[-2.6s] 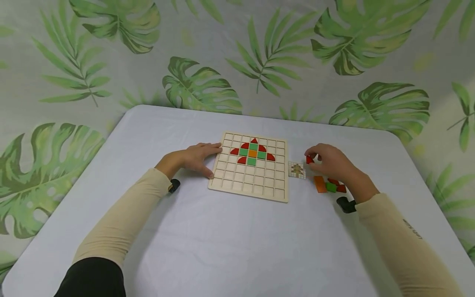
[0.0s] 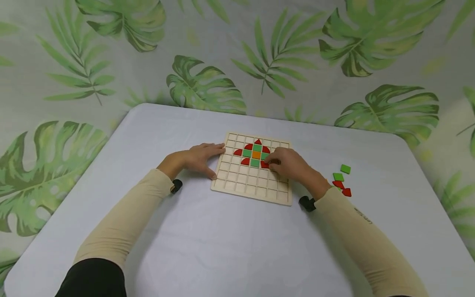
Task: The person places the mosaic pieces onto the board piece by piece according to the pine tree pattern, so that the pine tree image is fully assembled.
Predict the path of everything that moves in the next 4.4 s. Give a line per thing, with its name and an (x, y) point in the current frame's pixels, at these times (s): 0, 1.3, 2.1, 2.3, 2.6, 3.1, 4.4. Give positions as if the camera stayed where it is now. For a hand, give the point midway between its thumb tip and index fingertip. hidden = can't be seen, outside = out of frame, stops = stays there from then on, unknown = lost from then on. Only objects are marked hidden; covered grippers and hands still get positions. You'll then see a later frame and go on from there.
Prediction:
orange square tile: hidden (323, 183) (323, 180) (324, 178) (324, 178) (300, 172) (255, 174)
right hand: (269, 165) (326, 180) (323, 181) (324, 179) (324, 179) (303, 172) (257, 174)

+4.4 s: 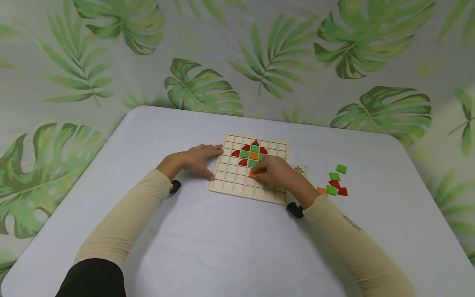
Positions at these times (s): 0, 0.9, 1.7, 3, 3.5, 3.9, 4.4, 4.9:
green square tile: (341, 168) (341, 168) (341, 168) (342, 169) (343, 169) (347, 164) (333, 159) (299, 164)
right hand: (255, 174) (254, 172) (297, 168) (342, 170) (343, 170) (347, 166) (333, 161) (300, 166)

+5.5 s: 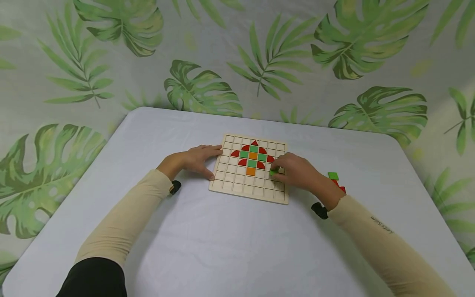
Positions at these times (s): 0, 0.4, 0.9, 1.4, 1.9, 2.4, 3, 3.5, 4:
green square tile: (273, 173) (265, 176) (265, 175) (264, 175) (261, 173) stops
right hand: (274, 175) (266, 177) (268, 176) (266, 175) (263, 173) (264, 172) (277, 169) (285, 173) (288, 170)

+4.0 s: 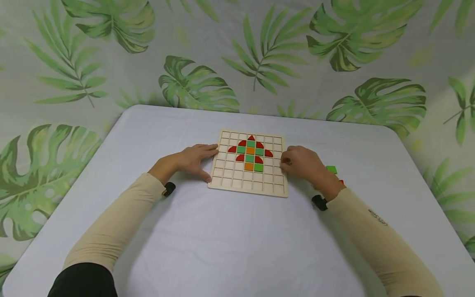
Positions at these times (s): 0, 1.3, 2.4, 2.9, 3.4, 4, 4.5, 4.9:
green square tile: (332, 169) (332, 169) (303, 157) (265, 163) (242, 167) (238, 166) stops
right hand: (285, 165) (333, 171) (305, 158) (267, 163) (245, 169) stops

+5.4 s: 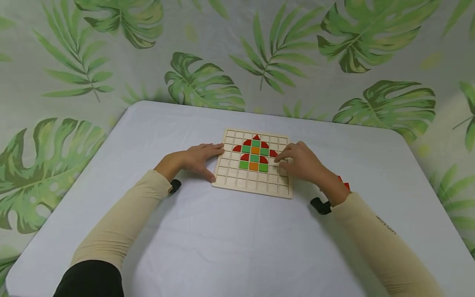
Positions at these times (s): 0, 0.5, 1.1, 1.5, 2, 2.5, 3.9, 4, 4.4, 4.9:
red quarter-circle tile: (337, 179) (337, 179) (338, 179) (341, 176) (343, 175) (343, 175) (288, 156) (279, 157) (247, 158) (234, 162)
right hand: (280, 164) (348, 173) (340, 179) (344, 175) (344, 176) (344, 175) (290, 158) (282, 158) (250, 160) (237, 162)

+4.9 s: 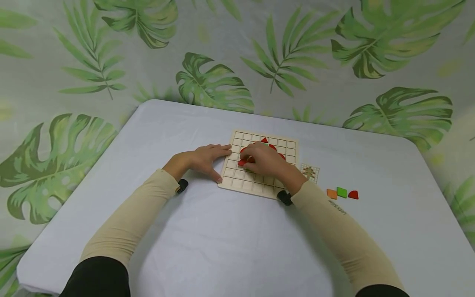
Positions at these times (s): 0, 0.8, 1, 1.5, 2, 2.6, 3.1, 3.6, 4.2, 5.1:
right hand: (244, 164) (244, 167) (244, 167) (244, 166) (261, 163) (334, 177) (354, 192) stops

